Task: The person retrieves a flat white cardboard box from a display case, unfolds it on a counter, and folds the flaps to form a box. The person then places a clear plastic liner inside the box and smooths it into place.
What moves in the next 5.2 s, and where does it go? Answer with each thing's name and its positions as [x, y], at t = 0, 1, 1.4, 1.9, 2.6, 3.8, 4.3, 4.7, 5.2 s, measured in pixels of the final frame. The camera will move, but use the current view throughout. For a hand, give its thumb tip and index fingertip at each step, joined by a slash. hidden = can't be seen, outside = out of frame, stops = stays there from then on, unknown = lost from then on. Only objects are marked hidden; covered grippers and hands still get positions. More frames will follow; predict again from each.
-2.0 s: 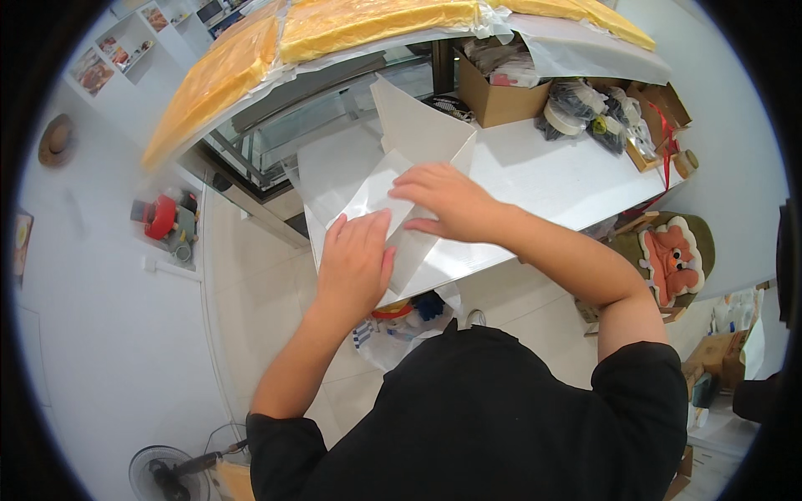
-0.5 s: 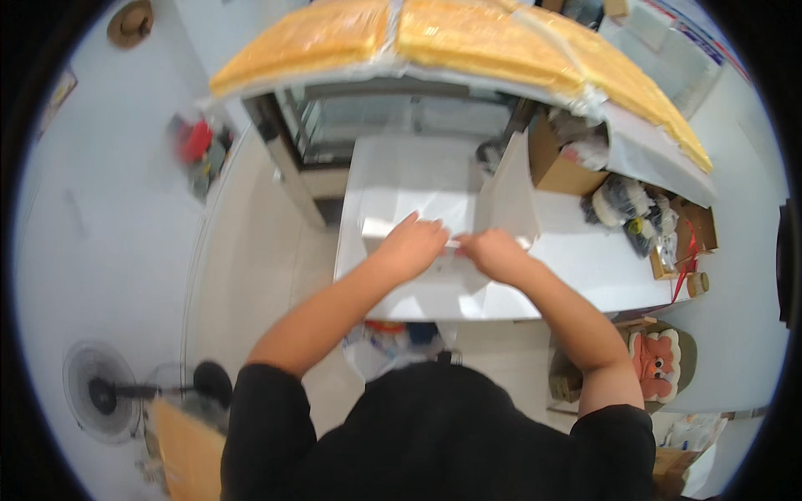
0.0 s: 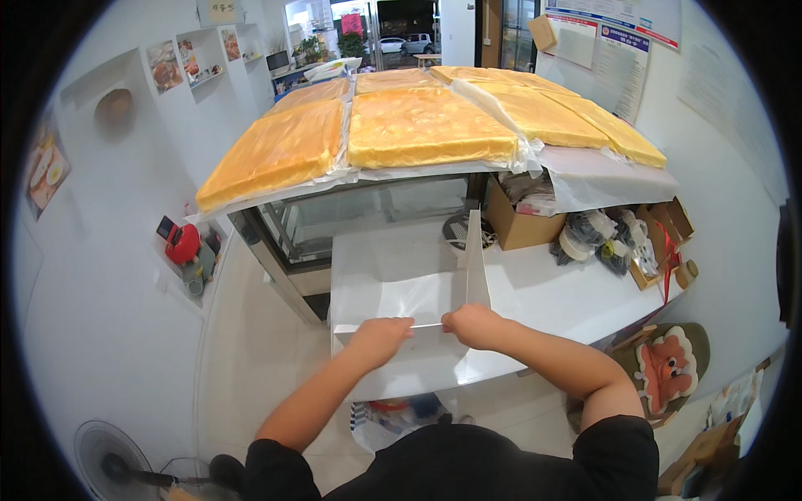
white cake box with clear plastic sides: [414, 298] [411, 305] [429, 317] [449, 303] [400, 298] [414, 291] [420, 289] [426, 295] [425, 299]
left hand: [412, 333]/[405, 330] [404, 352]/[411, 347] [389, 349]/[407, 347] [353, 320]/[336, 299] [399, 340]/[394, 336] [435, 334]/[415, 321] [434, 340]/[413, 337] [414, 338]/[397, 333] [392, 342]/[376, 328]
right hand: [454, 331]/[453, 329] [460, 357]/[465, 356] [513, 263]/[506, 263] [517, 328]/[518, 319] [474, 326]/[468, 323] [436, 339]/[451, 331] [440, 329]/[443, 325] [457, 326]/[455, 317] [479, 331]/[486, 323]

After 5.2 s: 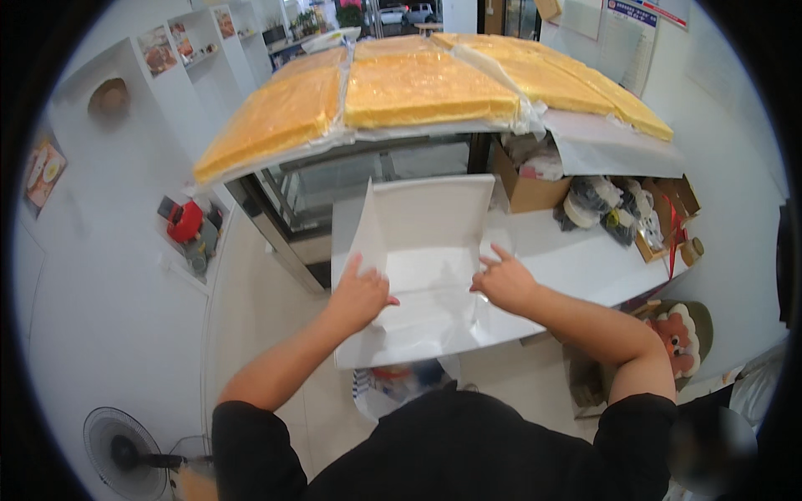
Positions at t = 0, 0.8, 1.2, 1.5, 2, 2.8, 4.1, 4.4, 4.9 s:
white cake box with clear plastic sides: [426, 261] [429, 264] [425, 267] [410, 259] [406, 260] [400, 244] [406, 248] [408, 245] [413, 240]
left hand: [392, 305]/[376, 291] [366, 317]/[354, 307] [339, 285]/[340, 279] [423, 314]/[425, 281] [404, 311]/[403, 295] [428, 296]/[417, 270] [436, 296]/[420, 297] [427, 297]/[410, 286] [408, 296]/[396, 283]
right hand: [481, 295]/[488, 287] [503, 297]/[514, 288] [516, 276]/[505, 264] [451, 302]/[442, 282] [466, 291]/[461, 279] [434, 301]/[433, 270] [447, 294]/[445, 273] [451, 294]/[447, 273] [468, 292]/[464, 277]

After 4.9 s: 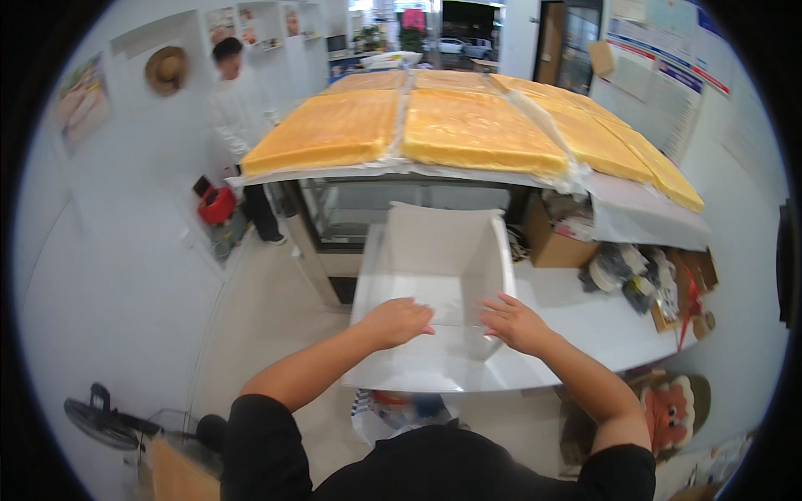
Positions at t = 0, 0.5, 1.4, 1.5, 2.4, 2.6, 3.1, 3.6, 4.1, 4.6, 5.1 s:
white cake box with clear plastic sides: [445, 278] [446, 280] [464, 295] [463, 296] [457, 290] stops
left hand: [430, 330]/[421, 316] [408, 336]/[402, 320] [417, 352]/[429, 307] [411, 353]/[419, 306] [422, 342]/[420, 309] [424, 341]/[423, 306] [425, 350]/[428, 310] [417, 350]/[418, 315] [419, 349]/[424, 313] [423, 351]/[432, 300] unknown
right hand: [487, 336]/[486, 322] [500, 333]/[497, 315] [501, 340]/[498, 316] [470, 339]/[467, 320] [424, 320]/[436, 322] [421, 318]/[436, 322] [431, 326]/[448, 330] [427, 327]/[442, 325] [421, 324]/[435, 328] [431, 323]/[436, 329] [423, 323]/[425, 328]

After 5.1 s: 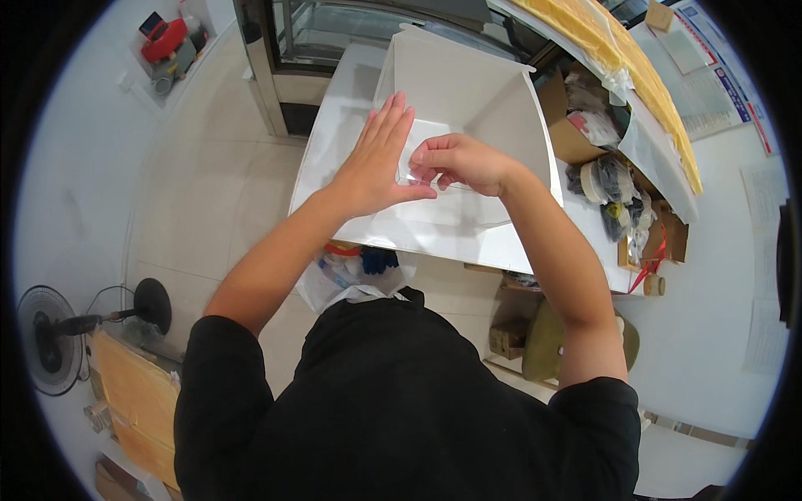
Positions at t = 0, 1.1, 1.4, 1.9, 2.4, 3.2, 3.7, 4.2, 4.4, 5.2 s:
white cake box with clear plastic sides: [461, 130] [468, 140] [469, 139] [468, 145] [474, 136] [472, 134] [472, 135] [478, 137] [475, 138] [469, 135]
right hand: [415, 161]/[415, 167] [395, 173]/[413, 123] [398, 170]/[413, 124] [545, 182]/[534, 162] [525, 182]/[514, 161] [516, 173]/[508, 155] [515, 172]/[507, 157] [515, 174]/[508, 161] stops

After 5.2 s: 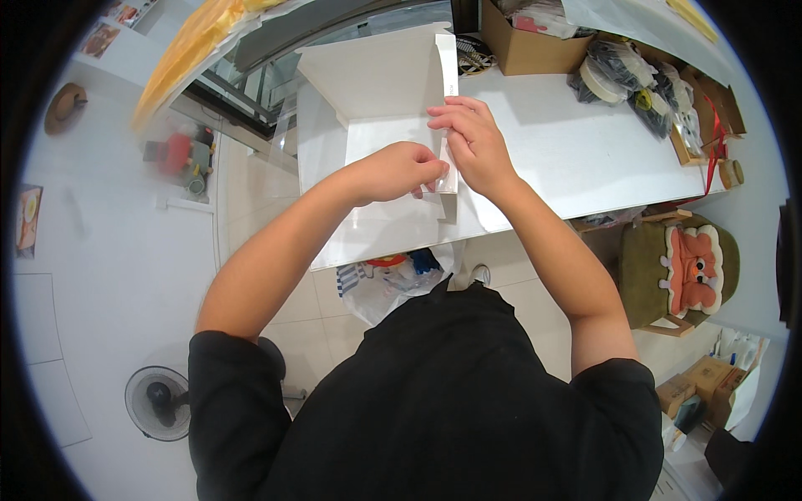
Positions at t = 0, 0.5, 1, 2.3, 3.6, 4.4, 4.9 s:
white cake box with clear plastic sides: [378, 128] [378, 126] [392, 125] [378, 147] [374, 146] [383, 139] [402, 134]
left hand: [448, 170]/[429, 186] [464, 195]/[425, 183] [438, 233]/[427, 176] [372, 205]/[348, 142] [381, 200]/[353, 142] [394, 196]/[381, 157] [396, 188]/[365, 174]
right hand: [456, 131]/[436, 127] [456, 133]/[436, 124] [506, 81]/[472, 60] [361, 181]/[378, 180] [358, 195]/[385, 184] [409, 172]/[414, 160] [435, 180]/[452, 150]

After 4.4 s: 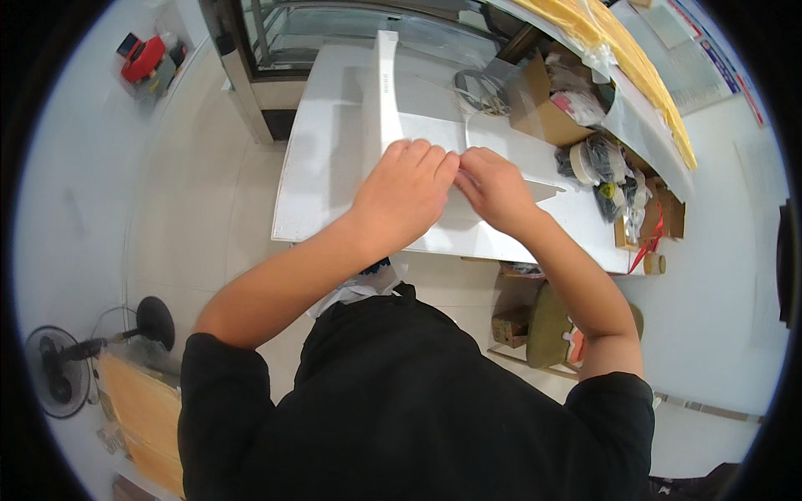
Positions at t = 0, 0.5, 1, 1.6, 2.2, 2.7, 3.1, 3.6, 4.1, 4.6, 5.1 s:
left hand: [430, 195]/[445, 156] [426, 187]/[406, 161] [440, 189]/[429, 173] [412, 189]/[401, 166] [392, 177]/[398, 138] [388, 180]/[390, 144] [388, 188]/[394, 148] [396, 206]/[415, 121] [402, 194]/[410, 133] stops
right hand: [454, 179]/[463, 171] [461, 194]/[486, 176] [447, 192]/[456, 181] [474, 194]/[475, 174] [500, 200]/[503, 168] [513, 203]/[515, 177] [525, 201]/[530, 181] [422, 157]/[420, 159] [419, 163]/[424, 169] [420, 158]/[418, 167] [427, 153]/[435, 164]

